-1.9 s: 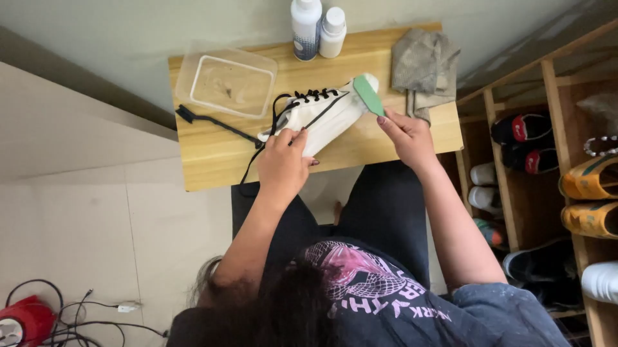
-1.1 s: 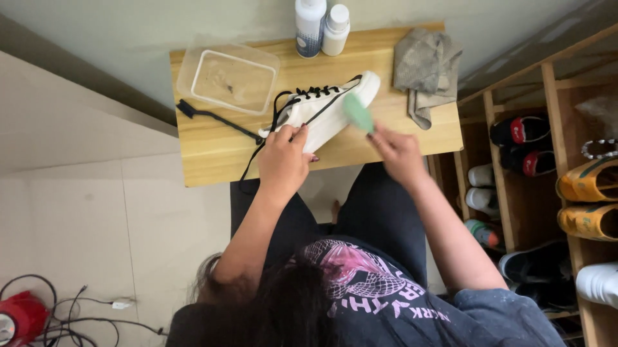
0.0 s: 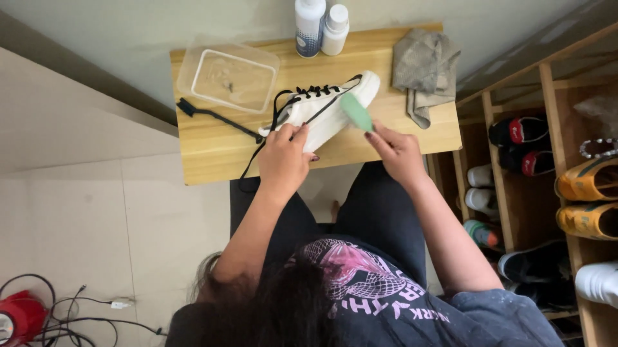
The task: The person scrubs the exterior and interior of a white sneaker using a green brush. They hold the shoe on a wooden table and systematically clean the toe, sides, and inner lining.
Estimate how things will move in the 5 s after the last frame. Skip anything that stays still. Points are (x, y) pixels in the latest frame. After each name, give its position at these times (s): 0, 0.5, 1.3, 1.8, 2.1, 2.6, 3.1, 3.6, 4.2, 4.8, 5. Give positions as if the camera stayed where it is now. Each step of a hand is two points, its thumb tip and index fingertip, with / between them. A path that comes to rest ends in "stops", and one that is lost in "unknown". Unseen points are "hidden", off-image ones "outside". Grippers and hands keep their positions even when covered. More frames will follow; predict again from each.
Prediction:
green scrub brush: (359, 115) (369, 98) (373, 103) (361, 123) (373, 114) (340, 138) (369, 118) (377, 108) (381, 106) (376, 99) (382, 91)
right hand: (365, 135)/(368, 124) (379, 121)/(379, 119) (375, 125)/(381, 117) (371, 142)/(376, 133) (381, 137)/(388, 127) (351, 161)/(356, 146) (373, 143)/(380, 130) (379, 132)/(387, 120) (382, 132)/(386, 119) (381, 124)/(382, 120) (387, 112)/(383, 114)

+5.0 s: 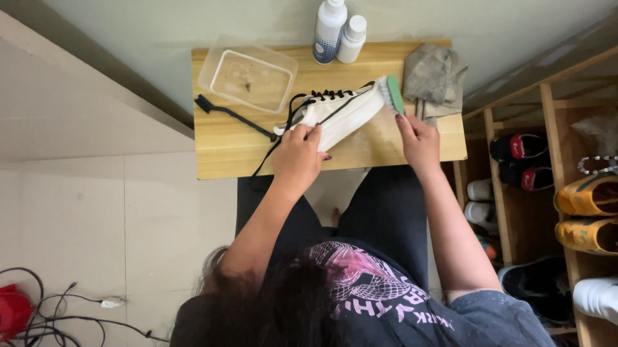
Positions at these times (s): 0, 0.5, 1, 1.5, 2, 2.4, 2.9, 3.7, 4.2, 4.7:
green scrub brush: (396, 98) (397, 94) (398, 93) (399, 83) (403, 92) (385, 118) (374, 133) (389, 122) (355, 147) (383, 127)
right hand: (400, 119)/(396, 121) (403, 114)/(399, 118) (404, 114)/(403, 116) (403, 100)/(402, 97) (406, 109)/(407, 105) (384, 138)/(389, 129) (381, 154)/(384, 143) (391, 144)/(397, 131) (365, 170)/(369, 156) (386, 150)/(392, 137)

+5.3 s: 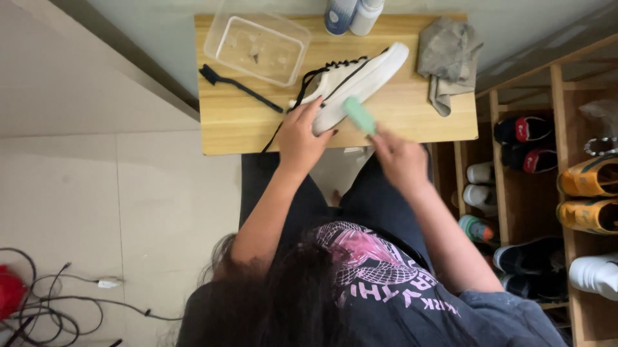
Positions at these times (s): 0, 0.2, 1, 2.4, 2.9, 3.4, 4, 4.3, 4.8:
white sneaker with black laces: (351, 87) (359, 84) (360, 89) (365, 88) (361, 89) (368, 94) (378, 95) (382, 100) (380, 100)
green scrub brush: (362, 119) (354, 127) (387, 107) (361, 136) (365, 134) (390, 121) (392, 124) (398, 123) (411, 124)
left hand: (333, 131)/(321, 97) (342, 133)/(329, 102) (338, 145)/(327, 109) (349, 146)/(328, 111) (324, 119)/(323, 114) (330, 117)/(334, 123) (348, 131)/(351, 137) (358, 128)/(356, 131) (364, 146)/(372, 144)
right hand: (373, 141)/(379, 132) (365, 148)/(369, 136) (393, 131)/(396, 116) (372, 158)/(376, 143) (373, 157)/(378, 141) (397, 147)/(400, 136) (399, 149)/(404, 135) (402, 146)/(406, 134) (416, 146)/(420, 132)

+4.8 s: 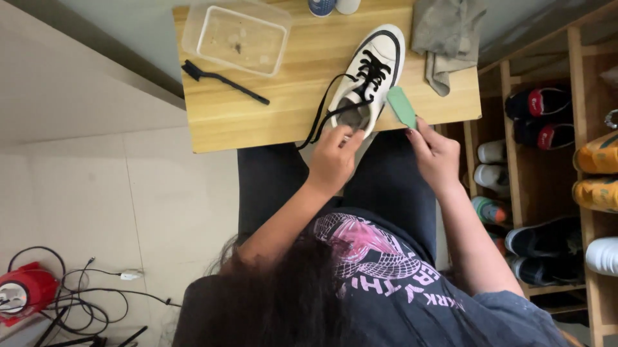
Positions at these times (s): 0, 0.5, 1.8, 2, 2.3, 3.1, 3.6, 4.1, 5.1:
white sneaker with black laces: (367, 87) (363, 90) (383, 97) (385, 101) (391, 102) (365, 86) stops
green scrub brush: (404, 110) (383, 120) (394, 114) (405, 116) (421, 113) (396, 105) (376, 107) (372, 105) hidden
left hand: (353, 137)/(361, 134) (352, 145)/(365, 140) (362, 121)/(373, 87) (370, 110)/(389, 87) (384, 100)/(394, 94) (376, 79)/(364, 78) (376, 78)/(366, 79) (375, 76)/(362, 80) (373, 86)/(364, 81)
right hand: (410, 132)/(413, 117) (397, 143)/(401, 127) (411, 126)/(415, 118) (423, 130)/(428, 120) (442, 129)/(446, 115) (411, 122)/(418, 123) (386, 120)/(394, 123) (385, 114)/(388, 117) (382, 103)/(386, 111)

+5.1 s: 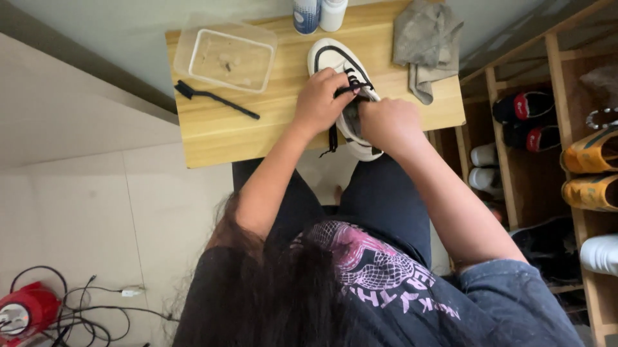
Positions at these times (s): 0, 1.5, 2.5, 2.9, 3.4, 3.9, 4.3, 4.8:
green scrub brush: hidden (365, 127) (362, 119) (368, 126) (376, 116) (378, 122) (376, 119) (375, 113)
left hand: (355, 96)/(347, 92) (354, 87)/(346, 89) (354, 87)/(347, 88) (354, 87)/(347, 90) stops
right hand: (366, 112)/(370, 119) (381, 131)/(382, 139) (372, 120)/(371, 121) (384, 131)/(390, 140) (403, 128)/(404, 133) (403, 131)/(404, 134) (403, 131)/(402, 137) (402, 125)/(403, 127)

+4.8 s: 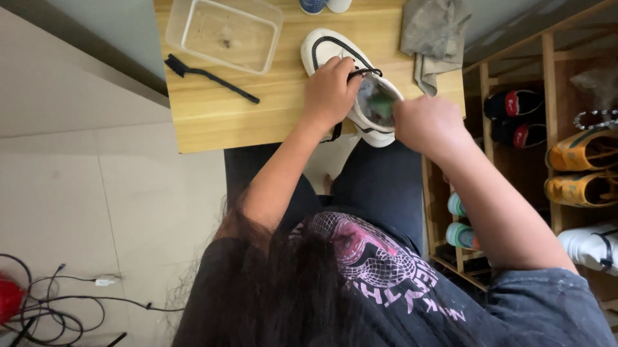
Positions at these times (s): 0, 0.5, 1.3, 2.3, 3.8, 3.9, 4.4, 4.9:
white sneaker with black laces: (353, 87) (352, 87) (353, 87) (354, 87) (365, 99) stops
green scrub brush: (383, 105) (375, 98) (386, 117) (385, 111) (388, 84) (391, 79) (397, 77) (392, 87)
left hand: (359, 76)/(348, 80) (359, 75)/(349, 80) (361, 74)/(351, 78) (362, 79)/(352, 78) (373, 101)/(363, 94) stops
right hand: (410, 120)/(410, 121) (394, 110)/(392, 111) (405, 123)/(403, 131) (400, 111)/(410, 120) (395, 98)/(397, 100) (410, 92)/(410, 94) (415, 98)/(415, 95) (391, 103)/(389, 95)

